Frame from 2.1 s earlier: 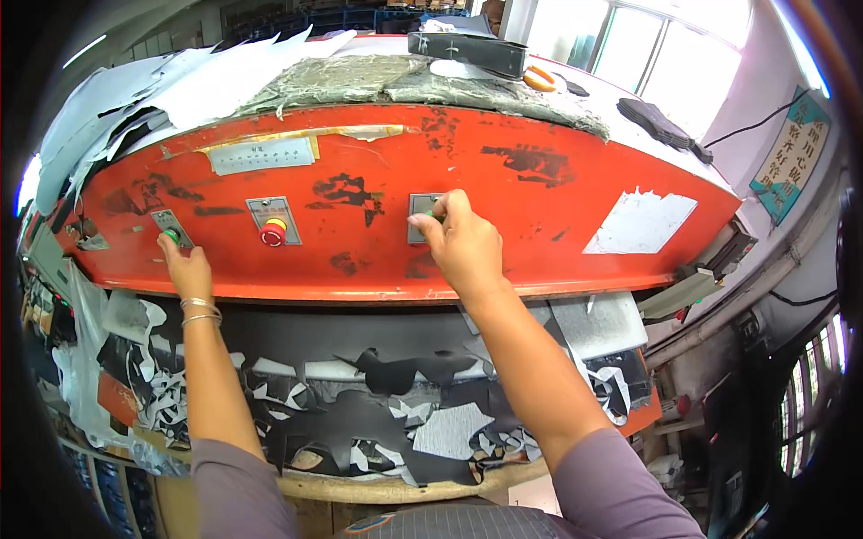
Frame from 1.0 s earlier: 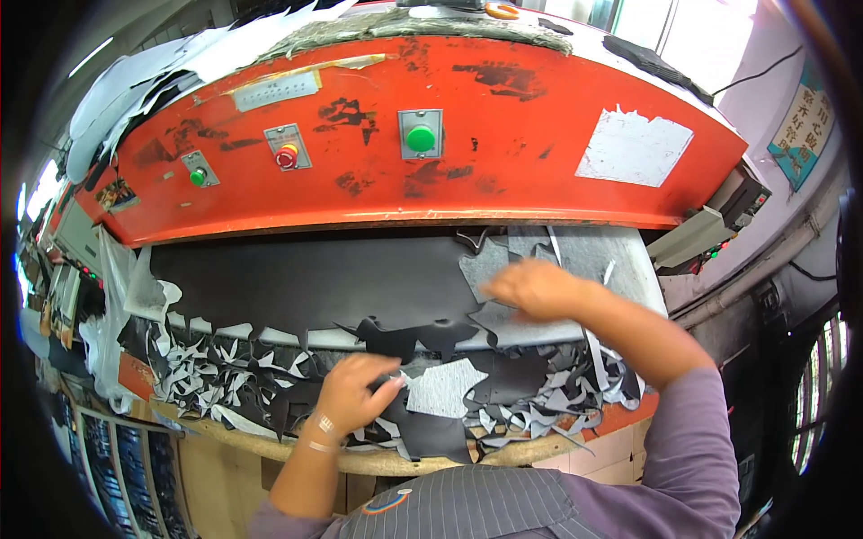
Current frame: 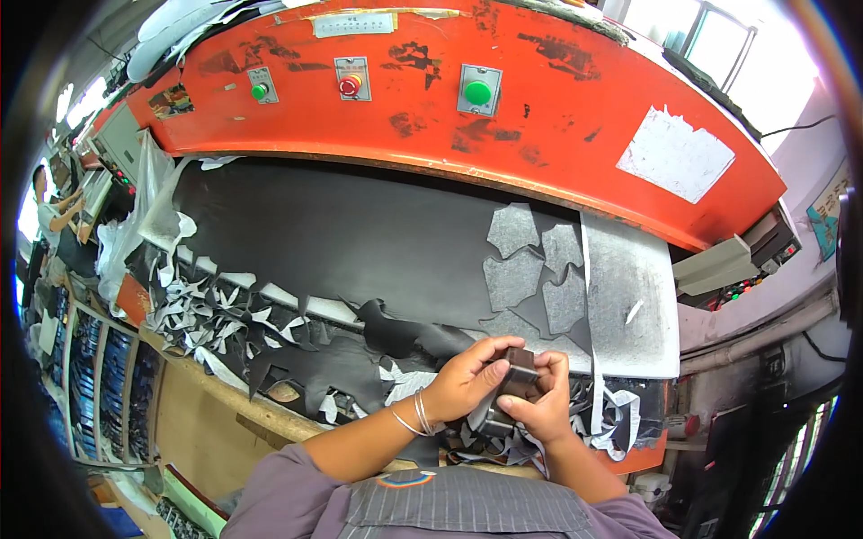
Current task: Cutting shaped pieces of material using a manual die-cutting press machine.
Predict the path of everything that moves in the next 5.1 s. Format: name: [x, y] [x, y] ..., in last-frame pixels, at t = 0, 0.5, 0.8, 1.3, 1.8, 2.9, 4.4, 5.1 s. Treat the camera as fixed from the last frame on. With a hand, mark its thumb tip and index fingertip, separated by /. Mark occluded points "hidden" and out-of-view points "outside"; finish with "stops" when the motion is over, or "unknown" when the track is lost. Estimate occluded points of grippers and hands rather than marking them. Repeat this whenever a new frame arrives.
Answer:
shaped steel cutting die: [514, 384] [435, 390] [411, 393] [423, 414] [454, 284] [472, 257] hidden hidden
sliding press table with wooden edge: [384, 317] [384, 317] [384, 317] [384, 317] [384, 317] [384, 317] [384, 317] [245, 303]
grey-backed leather cutout: [483, 408] [425, 399] [402, 395] [408, 413] [392, 400] [392, 400] hidden hidden
left hand: [505, 370]/[519, 342] [408, 365]/[432, 355] [376, 366]/[411, 362] [412, 348]/[416, 371] [428, 367]/[427, 344] [436, 308]/[423, 239] [258, 274]/[239, 262] [378, 386]/[366, 379]
right hand: [500, 404]/[527, 354] [424, 409]/[449, 379] [407, 410]/[426, 390] [419, 405]/[444, 401] [453, 251]/[475, 263] [474, 297]/[498, 265] [463, 345]/[477, 334] [477, 373]/[505, 361]

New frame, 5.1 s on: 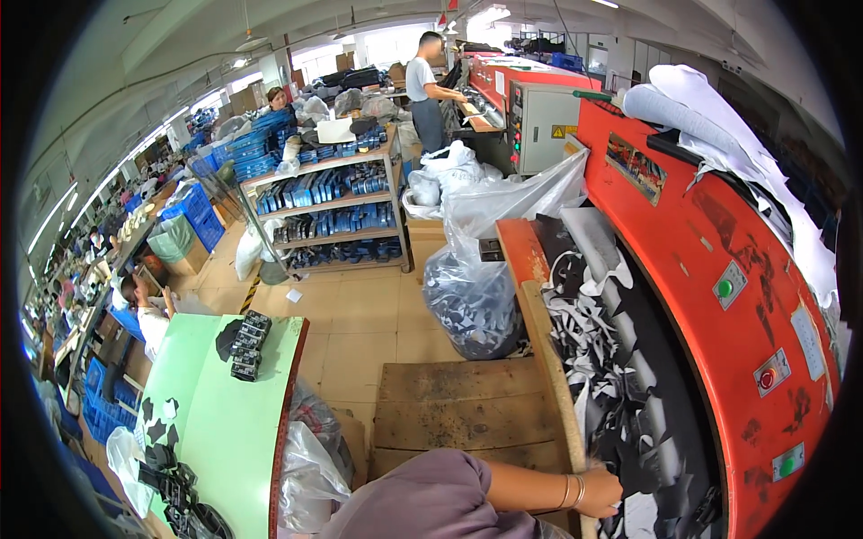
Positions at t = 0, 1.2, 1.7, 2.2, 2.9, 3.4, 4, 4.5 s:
shaped steel cutting die: hidden [674, 534] outside outside outside outside [700, 501] [715, 463]
sliding press table with wooden edge: [620, 398] [598, 458] stops
grey-backed leather cutout: hidden hidden outside outside outside [561, 503] [580, 493] [580, 493]
left hand: [611, 514]/[605, 503] outside outside outside outside/[580, 534] [586, 519]/[607, 496] [675, 490]/[697, 461] [691, 477]/[708, 447]
right hand: outside [660, 529]/[683, 531] outside outside outside outside [692, 514]/[694, 521] [702, 482]/[720, 482]

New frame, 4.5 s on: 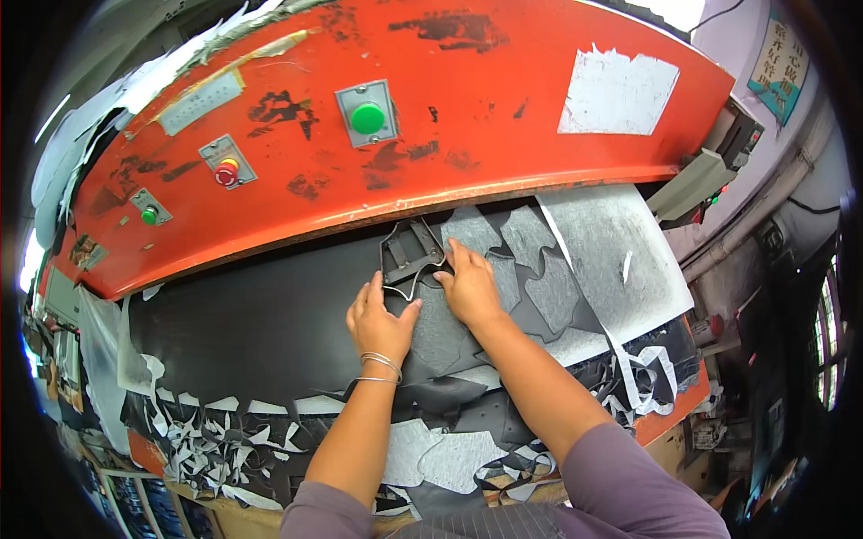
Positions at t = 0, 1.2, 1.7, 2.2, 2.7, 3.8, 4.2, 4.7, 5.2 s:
shaped steel cutting die: [411, 256] hidden hidden hidden hidden [470, 483] [464, 462] [448, 488] [413, 412]
sliding press table with wooden edge: [411, 377] [411, 377] [411, 377] [304, 421] [381, 387] stops
grey-backed leather cutout: hidden hidden hidden hidden hidden [451, 470] [452, 473] [442, 475] [390, 490]
left hand: [415, 305]/[375, 275] [144, 332]/[156, 330] outside outside outside [459, 494]/[441, 451] [426, 471]/[423, 456] [439, 465]/[436, 461] [383, 424]/[369, 394]
right hand: [437, 277]/[452, 241] [401, 302]/[436, 256] outside outside [454, 472]/[431, 454] [464, 500]/[454, 479] [456, 478]/[460, 458] [446, 497]/[439, 474] [384, 371]/[399, 356]

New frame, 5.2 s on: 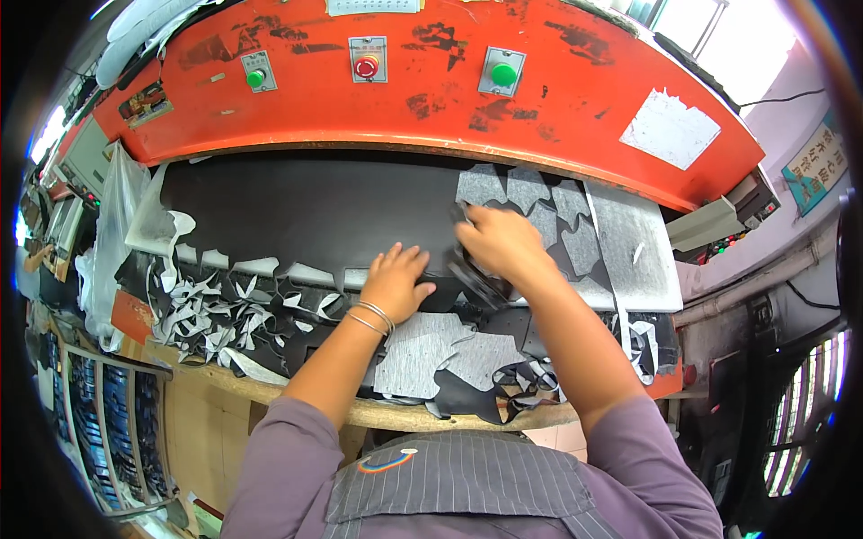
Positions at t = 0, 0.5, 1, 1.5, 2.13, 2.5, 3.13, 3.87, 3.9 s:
shaped steel cutting die: [479, 276] [418, 236] [431, 226] [438, 216] [443, 211] [442, 214] [415, 245] hidden hidden
sliding press table with wooden edge: [391, 283] [391, 283] [391, 283] [391, 283] [391, 283] [391, 283] [391, 283] [362, 323] [365, 323]
left hand: [434, 293]/[430, 263] [413, 343]/[414, 314] [420, 293]/[396, 299] [413, 257]/[404, 231] [416, 259]/[407, 234] [414, 258]/[407, 234] [220, 166]/[228, 171] [380, 431]/[369, 426] [382, 429]/[371, 425]
right hand: [473, 230]/[479, 229] [423, 204]/[434, 203] [453, 260]/[489, 211] [441, 261]/[457, 229] [442, 253]/[462, 227] [440, 255]/[459, 230] [514, 195]/[546, 172] [437, 455]/[446, 429] [440, 450]/[448, 427]

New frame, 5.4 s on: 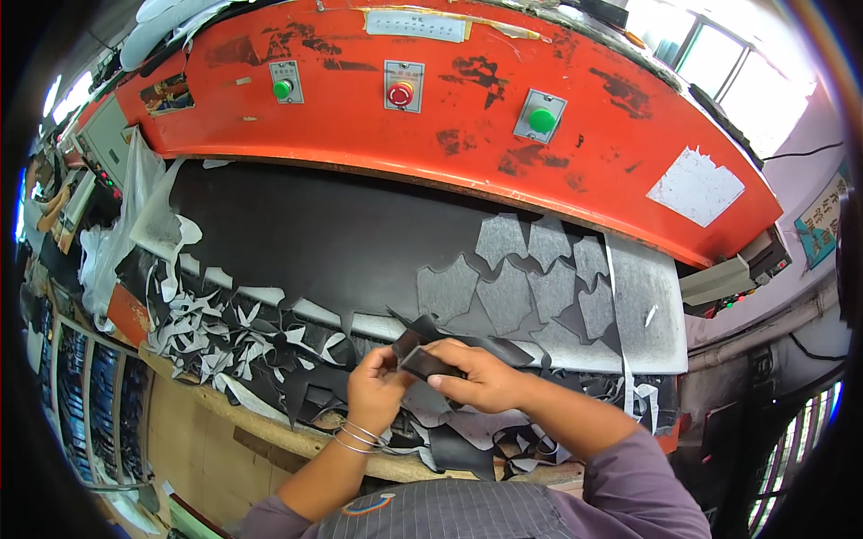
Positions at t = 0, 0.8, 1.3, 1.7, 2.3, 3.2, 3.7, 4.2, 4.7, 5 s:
shaped steel cutting die: [425, 358] [453, 217] [448, 215] [448, 215] hidden hidden [446, 223] [479, 323] [450, 352] [456, 272]
sliding press table with wooden edge: [391, 326] [391, 326] [391, 326] [391, 326] [391, 326] [372, 334] [374, 327] stops
grey-backed leather cutout: [413, 337] [435, 387] stops
left hand: [418, 375]/[405, 353] [439, 263]/[411, 219] [431, 260]/[409, 220] [428, 258]/[408, 217] [232, 142]/[236, 149] [367, 470]/[355, 461] [423, 355]/[423, 349] [433, 321]/[420, 298] [423, 269]/[402, 254] [410, 293]/[400, 292]
right hand: [438, 381]/[423, 359] [471, 251]/[493, 219] [472, 243]/[493, 217] [476, 245]/[495, 216] [571, 149]/[611, 120] [414, 494]/[409, 468] [416, 254]/[452, 225] [492, 345]/[466, 299] [447, 369]/[450, 336] [436, 313]/[441, 275]

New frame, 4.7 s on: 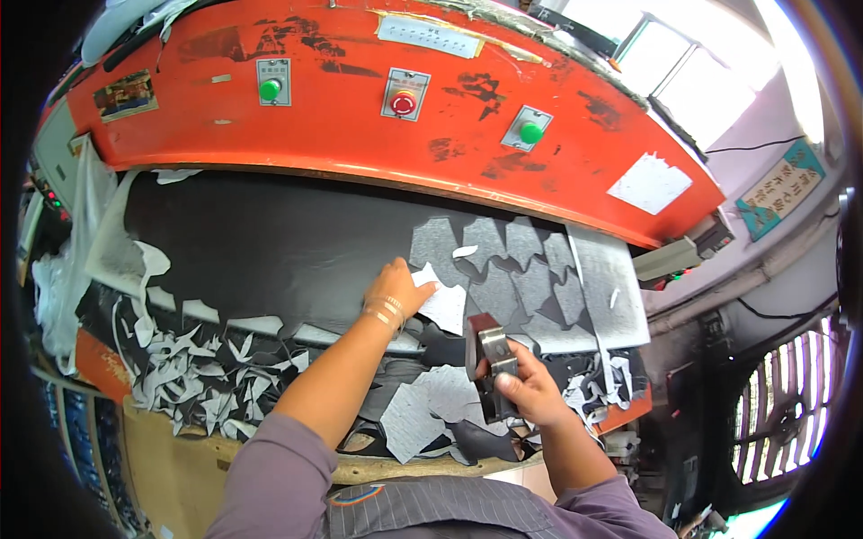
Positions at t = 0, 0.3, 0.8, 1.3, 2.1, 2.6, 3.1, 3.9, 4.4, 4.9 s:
shaped steel cutting die: [491, 364] [488, 289] [384, 285] [378, 273] [377, 277] [389, 289] [389, 289] [389, 289] [397, 283] [417, 329]
sliding press table with wooden edge: [371, 337] [371, 337] [371, 337] [371, 337] [371, 337] [371, 337] [371, 337] [337, 368] [335, 332] [335, 332]
grey-backed leather cutout: [440, 300] [441, 307] [452, 392] stops
left hand: [431, 283]/[404, 269] [418, 308]/[404, 307] [365, 342]/[345, 296] [371, 319]/[350, 248] [376, 322]/[349, 247] [371, 326]/[335, 250] [198, 276]/[189, 299] [331, 478]/[327, 471] [338, 325]/[343, 314] [373, 401]/[369, 375]
right hand: [501, 381]/[489, 349] [480, 333]/[478, 295] [405, 312]/[393, 310] [401, 302]/[427, 265] [401, 309]/[428, 268] [421, 306]/[465, 260] [599, 275]/[652, 258] [370, 487]/[381, 464] [377, 299]/[398, 292] [437, 365]/[425, 342]

